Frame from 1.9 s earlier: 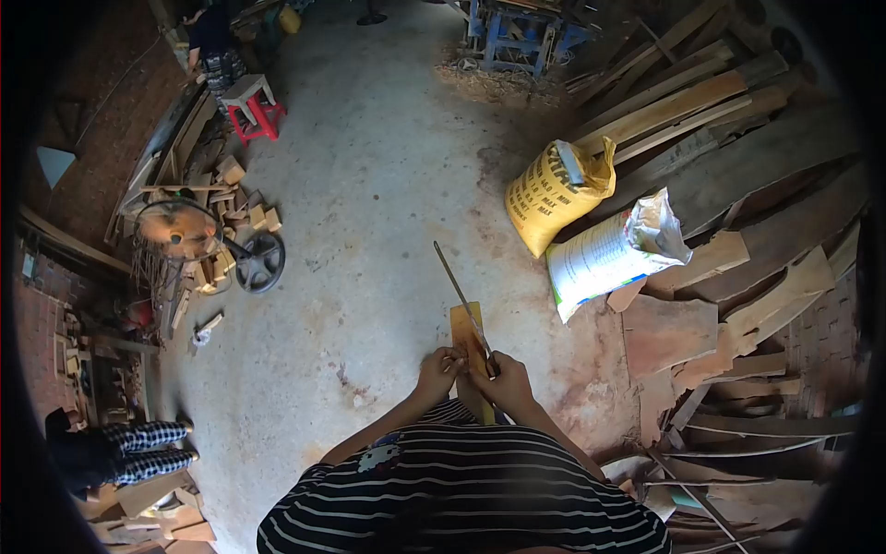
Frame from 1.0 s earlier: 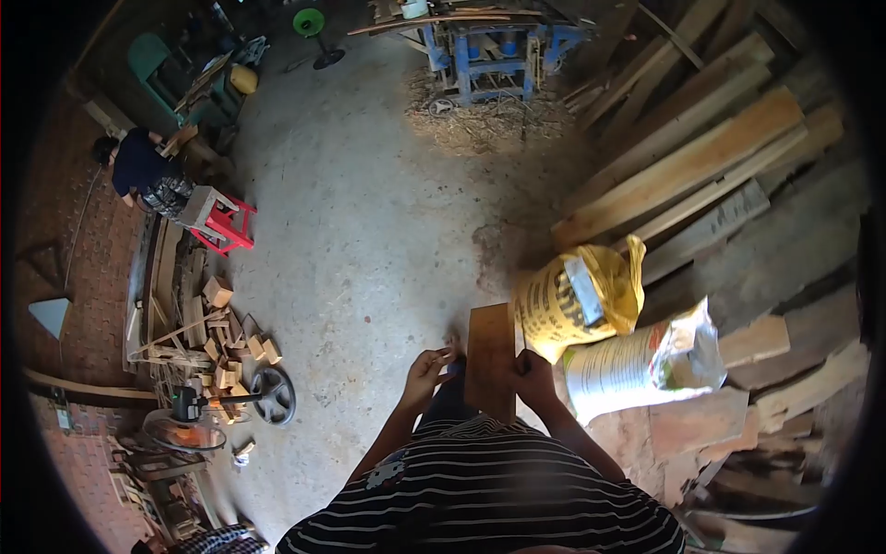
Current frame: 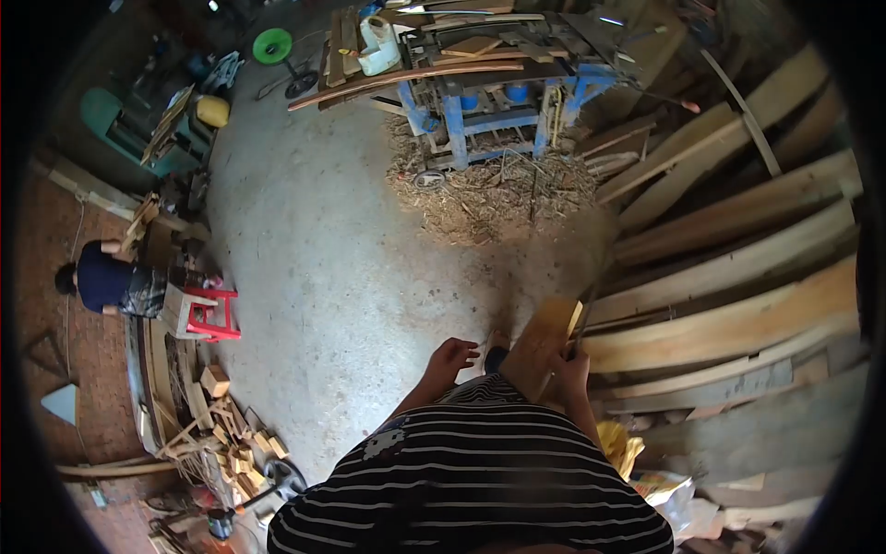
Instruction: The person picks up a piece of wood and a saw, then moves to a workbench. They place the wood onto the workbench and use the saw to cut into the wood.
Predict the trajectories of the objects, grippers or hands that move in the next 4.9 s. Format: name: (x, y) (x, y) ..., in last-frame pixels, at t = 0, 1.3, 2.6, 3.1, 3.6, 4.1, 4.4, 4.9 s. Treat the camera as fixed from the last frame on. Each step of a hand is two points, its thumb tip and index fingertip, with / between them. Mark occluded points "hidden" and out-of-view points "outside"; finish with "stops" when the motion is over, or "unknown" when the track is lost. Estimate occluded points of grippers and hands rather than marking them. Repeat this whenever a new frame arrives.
short yellowish wooden board: (540, 348) (321, 154) (244, 93) (276, 52) (310, 21) (340, 1) outside outside
thin hand saw: (586, 312) (314, 135) (246, 83) (282, 40) (324, 9) outside outside hidden
left hand: (466, 348)/(469, 346) (298, 195)/(300, 196) (237, 179)/(239, 183) (255, 126)/(255, 129) (281, 94)/(280, 96) (324, 27)/(324, 28) (348, 29)/(348, 30) (393, 8)/(393, 11)
right hand: (552, 354)/(562, 359) (326, 159)/(338, 155) (245, 92)/(253, 92) (279, 51)/(284, 49) (311, 21)/(315, 22) (340, 1)/(338, 2) outside (385, 0)/(382, 1)

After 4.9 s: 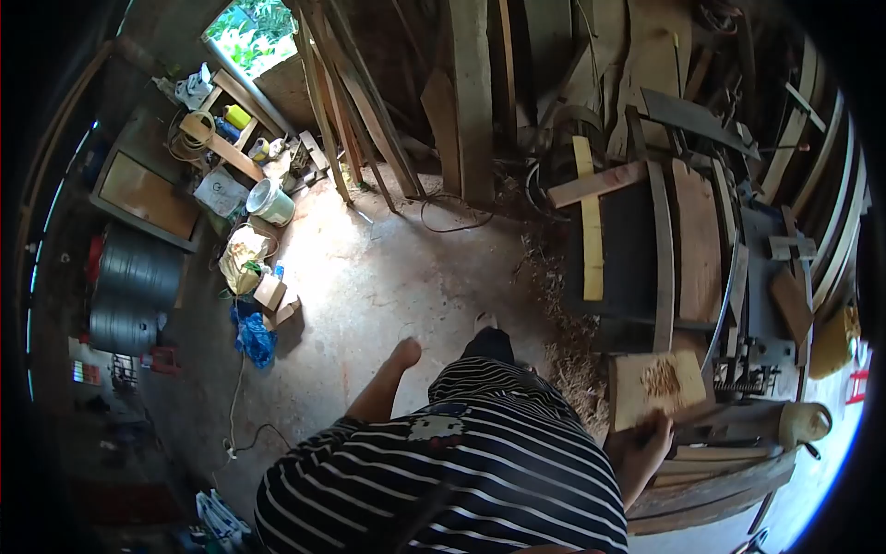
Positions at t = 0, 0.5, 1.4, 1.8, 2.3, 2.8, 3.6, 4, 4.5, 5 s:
short yellowish wooden board: (656, 386) (659, 342) (657, 283) (655, 285) (647, 291) (637, 288) (636, 294) (641, 273) (633, 280) (648, 277)
thin hand saw: hidden hidden hidden hidden hidden hidden hidden hidden (663, 312) (691, 315)
short reddish wood slat: (598, 183) (598, 183) (598, 183) (598, 183) (598, 183) (598, 183) (598, 183) (598, 183) (598, 183) (619, 176)
left hand: (417, 345)/(416, 348) (597, 80)/(621, 93) (626, 20)/(625, 8) (609, 12)/(606, 1) (600, 13)/(594, 1) (600, 25)/(597, 14) (588, 30)/(584, 20) (634, 148)/(648, 137) (602, 191)/(579, 158) (598, 194)/(588, 149)
right hand: (663, 413)/(660, 421) (657, 373)/(658, 380) (640, 311)/(636, 325) (635, 313)/(630, 326) (631, 313)/(624, 326) (630, 310)/(622, 323) (630, 314)/(622, 326) (629, 298)/(621, 311) (628, 296)/(626, 310) (648, 295)/(649, 309)

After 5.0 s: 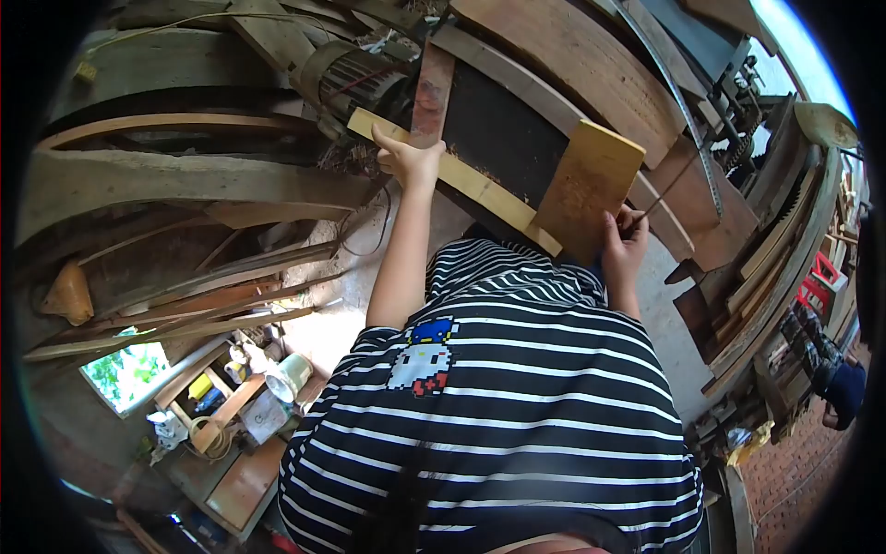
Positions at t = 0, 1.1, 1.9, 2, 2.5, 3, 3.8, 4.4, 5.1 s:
short yellowish wooden board: (588, 188) (627, 162) (628, 162) (628, 164) (649, 191) (635, 192) (612, 195) (572, 171) (625, 196)
thin hand saw: (669, 187) (704, 127) (713, 141) (715, 142) (739, 192) (722, 179) (683, 166) (626, 117) (694, 169)
curved yellow wood strip: (457, 173) (459, 180) (485, 159) (500, 153) (536, 143) (522, 155) (485, 173) (391, 204) (460, 149)
short reddish wood slat: (431, 104) (420, 119) (487, 105) (520, 110) (517, 86) stops
left hand: (439, 147)/(371, 128) (435, 120)/(376, 115) (473, 102)/(442, 90) (484, 94)/(465, 86) (517, 71)/(502, 66) (478, 105)/(468, 99) (443, 131)/(440, 129) (335, 192)/(337, 195) (406, 119)/(410, 120)
right hand: (607, 211)/(622, 227) (641, 184)/(654, 185) (641, 186)/(654, 184) (641, 189)/(653, 186) (655, 216)/(668, 216) (643, 227)/(655, 245) (624, 228)/(637, 220) (595, 204)/(607, 206) (637, 231)/(649, 231)

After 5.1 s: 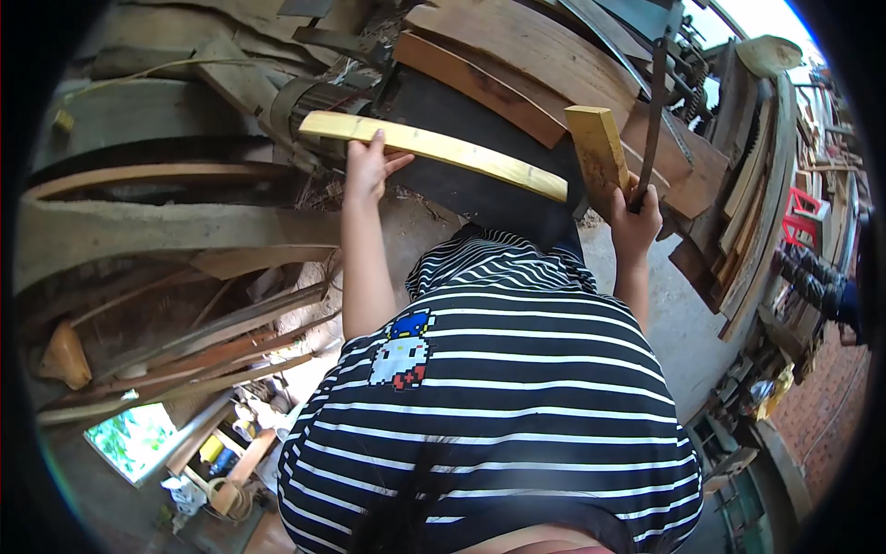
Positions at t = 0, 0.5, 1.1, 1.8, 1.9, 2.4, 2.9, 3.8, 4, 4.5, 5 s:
short yellowish wooden board: (598, 159) (639, 192) (621, 180) (635, 184) (646, 183) (665, 210) (656, 200) (630, 182) (651, 207) (649, 208) (641, 123)
thin hand saw: (655, 118) (712, 166) (687, 147) (707, 157) (729, 166) (752, 222) (743, 200) (717, 160) (729, 201) (729, 212) (739, 145)
curved yellow wood strip: (436, 147) (510, 129) (517, 123) (521, 124) (534, 106) (612, 10) (661, 38) stops
short reddish wood slat: (482, 86) (482, 86) (484, 86) (469, 93) (477, 75) outside outside stops
curved gray-brown wood strip: (533, 91) (533, 91) (533, 91) (533, 91) (533, 91) (533, 91) (533, 91) (528, 110) (530, 117) (594, 6) outside
left hand: (380, 130)/(383, 131) (465, 93)/(463, 100) (500, 75)/(439, 100) (473, 96)/(457, 90) (478, 80)/(461, 71) outside outside (500, 110)/(506, 77) (500, 116)/(508, 86) (576, 0)/outside outside
right hand: (618, 189)/(629, 186) (650, 218)/(660, 232) (637, 209)/(649, 202) (657, 209)/(665, 215) (666, 206)/(674, 218) (686, 224)/(693, 242) (680, 217)/(690, 221) (658, 197)/(672, 209) (675, 224)/(689, 241) (675, 225)/(688, 240) (684, 135)/(694, 155)

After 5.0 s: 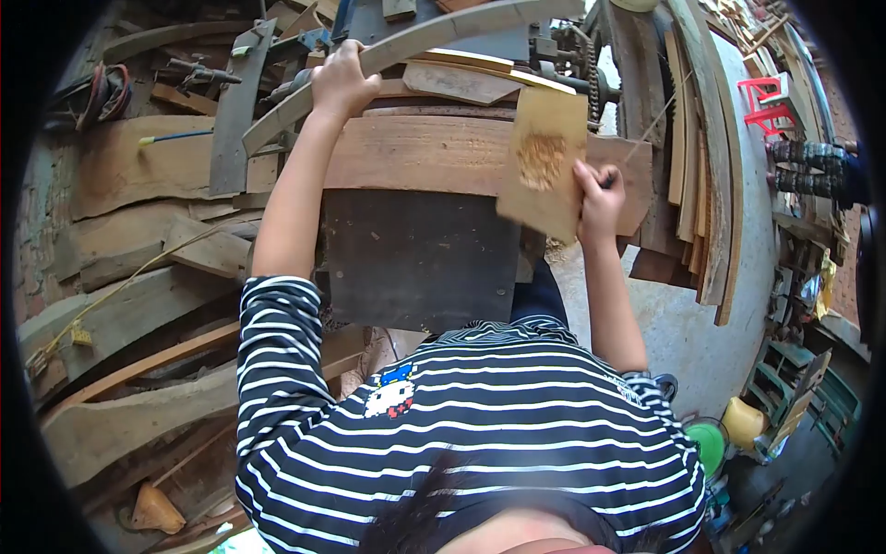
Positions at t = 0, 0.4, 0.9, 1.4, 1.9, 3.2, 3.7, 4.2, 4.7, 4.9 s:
short yellowish wooden board: (543, 162) (473, 47) stops
thin hand saw: (645, 136) (546, 19) (434, 55) (399, 92) (302, 165) (462, 354) (446, 325) (383, 371) (383, 333) (401, 245)
curved gray-brown wood strip: (401, 46) (331, 142) (373, 296) (391, 314) (399, 310) (311, 328) (339, 378) (371, 405) (380, 402) (377, 397)
wide brown wooden plank: (422, 155) (422, 155) (402, 153) (406, 205) (393, 232) (398, 209) stops
left hand: (372, 71)/(360, 48) (288, 238)/(278, 213) (354, 355)/(342, 341) (373, 366)/(360, 352) (395, 356)/(378, 340) (352, 355)/(342, 351) (378, 404)/(371, 400) (393, 442)/(378, 436) (398, 447)/(386, 443) (399, 444)/(385, 441)
right hand: (579, 165)/(600, 180) (483, 50)/(502, 57) (448, 115)/(455, 110) (438, 151)/(440, 145) (366, 161)/(363, 155) (514, 360)/(488, 354) (519, 360)/(496, 351) (431, 369)/(415, 367) (435, 325)/(426, 322) (453, 264)/(446, 261)

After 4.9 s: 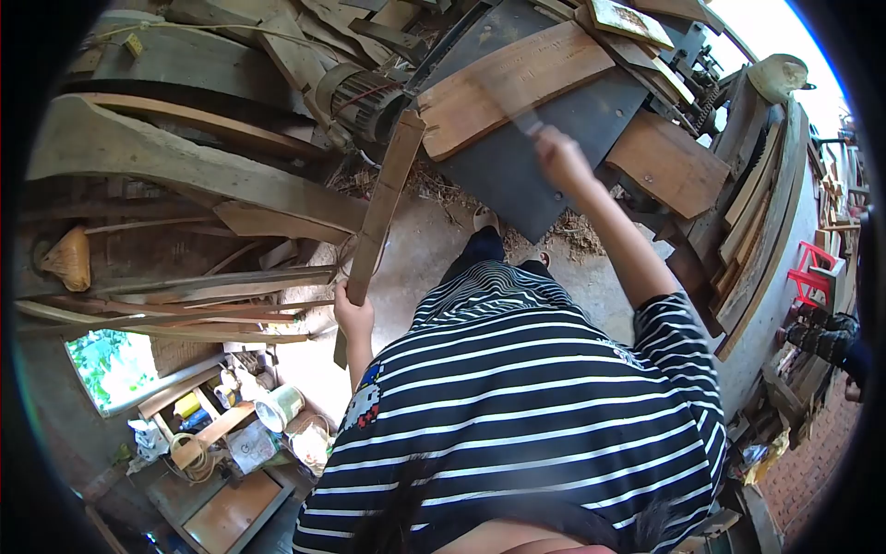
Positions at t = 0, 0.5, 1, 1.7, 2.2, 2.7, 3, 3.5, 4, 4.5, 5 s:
thin hand saw: (507, 100) (488, 264) (507, 221) (524, 208) (645, 228) (548, 202) (553, 206) (550, 205) (546, 203) (549, 201) (543, 208)
curved gray-brown wood strip: (378, 226) (381, 228) (395, 230) (413, 222) (456, 137) (506, 90) (499, 84) (499, 84) (513, 112) stops
left hand: (360, 293)/(350, 281) (368, 296)/(357, 285) (377, 294)/(367, 280) (381, 281)/(371, 267) (400, 139)/(416, 118) (493, 103)/(516, 83) (366, 92)/(371, 77) (549, 194)/(573, 205) (557, 153)/(540, 151) (557, 155)/(540, 150) (563, 147)/(541, 143)
right hand: (538, 143)/(533, 137) (536, 279)/(525, 269) (553, 251)/(544, 243) (559, 248)/(556, 236) (611, 283)/(620, 274) (515, 243)/(530, 235) (511, 243)/(525, 239) (510, 241)/(525, 239) (499, 238)/(515, 238) (496, 232)/(508, 235) (493, 246)/(500, 251)

